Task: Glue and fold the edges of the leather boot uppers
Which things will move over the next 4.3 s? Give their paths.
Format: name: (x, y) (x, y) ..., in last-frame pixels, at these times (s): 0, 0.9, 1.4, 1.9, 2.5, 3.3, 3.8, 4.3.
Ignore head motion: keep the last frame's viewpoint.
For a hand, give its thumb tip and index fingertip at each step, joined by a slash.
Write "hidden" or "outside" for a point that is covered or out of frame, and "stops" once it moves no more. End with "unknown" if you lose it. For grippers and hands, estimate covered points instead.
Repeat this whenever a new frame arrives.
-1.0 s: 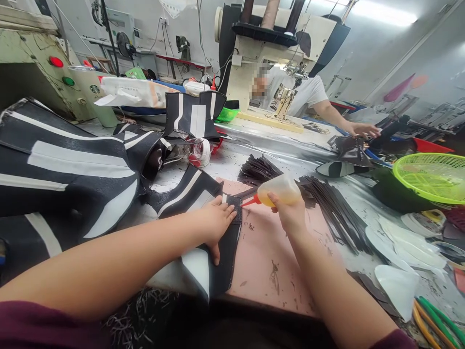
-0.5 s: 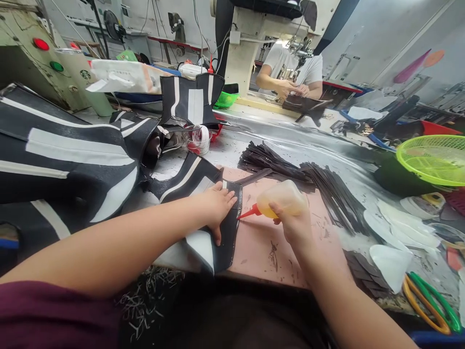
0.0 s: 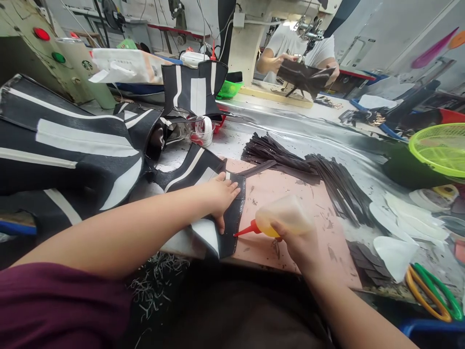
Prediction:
glue squeeze bottle with red nozzle: (280, 217) (444, 259) outside outside (380, 219) (362, 224) (366, 252) (367, 270)
dark leather boot upper with white lining strips: (207, 194) (213, 207) (317, 184) (269, 213) (253, 193) stops
left hand: (222, 236)/(240, 190) (221, 180)/(208, 178) (284, 163)/(276, 176) (253, 238)/(271, 242) (295, 227)/(296, 213) (291, 227)/(290, 211) (289, 226)/(291, 213) unknown
right hand: (271, 222)/(274, 222) (458, 257)/(425, 240) unknown

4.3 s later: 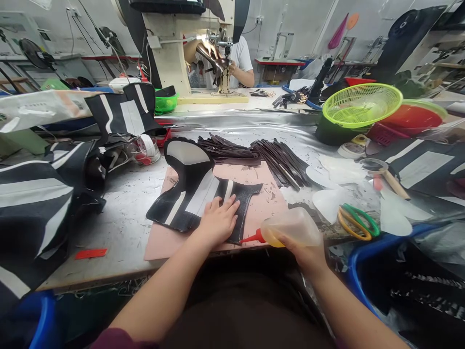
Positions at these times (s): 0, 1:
glue squeeze bottle with red nozzle: (288, 230) (288, 198)
right hand: (276, 233)/(286, 219) (275, 200)/(295, 192)

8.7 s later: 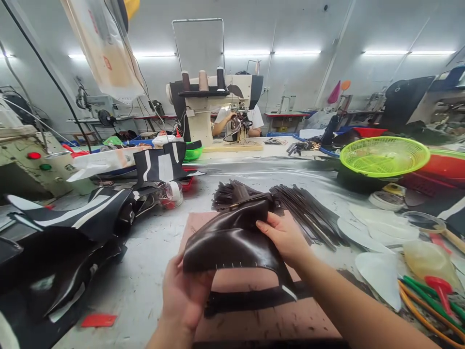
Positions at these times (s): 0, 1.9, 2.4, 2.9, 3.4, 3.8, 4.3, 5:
brown leather boot upper with gold buckle: (232, 244) (249, 250) (250, 252) (249, 252) (249, 250) (248, 248) (243, 243) (242, 239)
dark brown zipper strip: (251, 299) (240, 311) (242, 316) (244, 315) (254, 309) (262, 304) (261, 300) (252, 301)
left hand: (195, 242)/(205, 236) (210, 311)/(210, 319) (222, 348)/(228, 314) outside/(231, 322) outside/(234, 302) outside/(254, 301) outside/(269, 320) outside/(284, 300)
right hand: (255, 221)/(247, 215) (244, 281)/(253, 301) (245, 286)/(254, 306) (240, 287)/(242, 272) (260, 284)/(259, 260) (266, 292)/(271, 264) (288, 275)/(283, 260) (287, 269)/(292, 260)

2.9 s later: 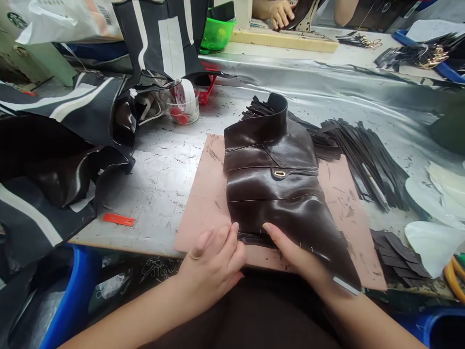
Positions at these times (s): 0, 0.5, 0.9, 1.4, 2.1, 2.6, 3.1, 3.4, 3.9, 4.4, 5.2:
brown leather boot upper with gold buckle: (280, 189) (280, 187) (275, 184) (270, 178) (269, 173) (271, 168) (266, 163) (264, 163) (262, 164) (262, 170) (260, 170)
dark brown zipper strip: (254, 239) (265, 237) (273, 234) (270, 229) (264, 230) (265, 223) (267, 216) (264, 217) (265, 217) (270, 220) (270, 224)
scissors with yellow and green handles: (456, 276) (456, 276) (456, 276) (456, 276) (456, 276) (456, 276) outside outside outside (383, 311) (363, 293)
left hand: (238, 265)/(246, 248) (251, 266)/(249, 231) (268, 287)/(270, 233) (284, 292)/(282, 250) (309, 283)/(303, 238) (313, 257)/(318, 226) (315, 249)/(313, 224) (316, 248)/(315, 224) (312, 244)/(316, 223) (310, 247)/(313, 221) (315, 261)/(315, 228)
right hand: (264, 224)/(264, 207) (287, 224)/(293, 200) (289, 231)/(301, 206) (324, 222)/(317, 205) (320, 214)/(327, 206) (338, 222)/(329, 218) outside outside outside (379, 326)/(353, 280) (351, 276)/(330, 275)

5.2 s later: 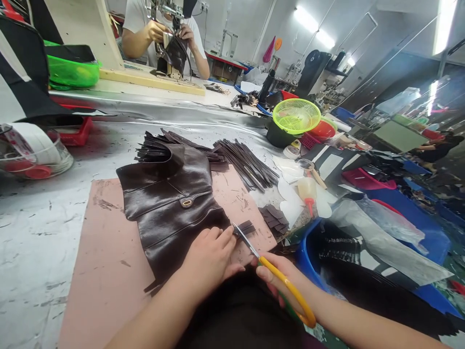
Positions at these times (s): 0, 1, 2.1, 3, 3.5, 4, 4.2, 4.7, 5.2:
brown leather boot upper with gold buckle: (174, 208) (179, 202) (188, 213) (191, 227) (178, 230) (218, 317) (187, 298) (208, 297) (193, 289)
dark brown zipper strip: (203, 254) hidden (191, 275) (192, 300) (194, 296) (189, 251) (173, 233) (187, 243) (193, 244)
scissors with yellow and green handles: (270, 269) (304, 243) (248, 202) stops
left hand: (241, 266)/(233, 237) (240, 255)/(237, 234) (249, 257)/(239, 253) (258, 295)/(252, 268) (144, 292)/(134, 304) (92, 284)/(100, 278) (139, 241)/(140, 240) (145, 259)/(147, 255) (152, 261)/(156, 258)
right hand: (253, 267)/(252, 271) (298, 244)/(298, 223) (245, 254)/(245, 256) (297, 281)/(294, 286) (205, 214)/(208, 217) (262, 265)/(230, 244) outside/(204, 320) (272, 292)/(244, 287) (239, 329)/(232, 289)

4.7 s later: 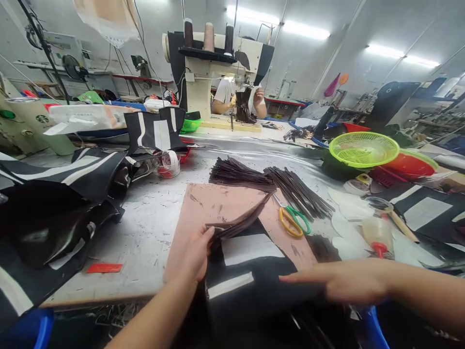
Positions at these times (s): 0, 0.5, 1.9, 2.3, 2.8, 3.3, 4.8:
brown leather boot upper with gold buckle: (251, 267) (241, 257) (243, 254) (242, 255) stops
dark brown zipper strip: (241, 225) (245, 227) (231, 261) (228, 261) (229, 261) (235, 260) (239, 260)
left hand: (217, 224)/(217, 224) (221, 227)/(221, 229) (207, 278)/(207, 291) (201, 281)/(213, 276) (205, 280)/(215, 273) (220, 313)/(224, 278) (234, 289)/(243, 272)
right hand: (306, 289)/(280, 279) (272, 302)/(269, 275) (226, 271)/(236, 280) (224, 272)/(234, 273) (224, 269)/(233, 272) (239, 263)/(247, 267) (251, 259)/(255, 263)

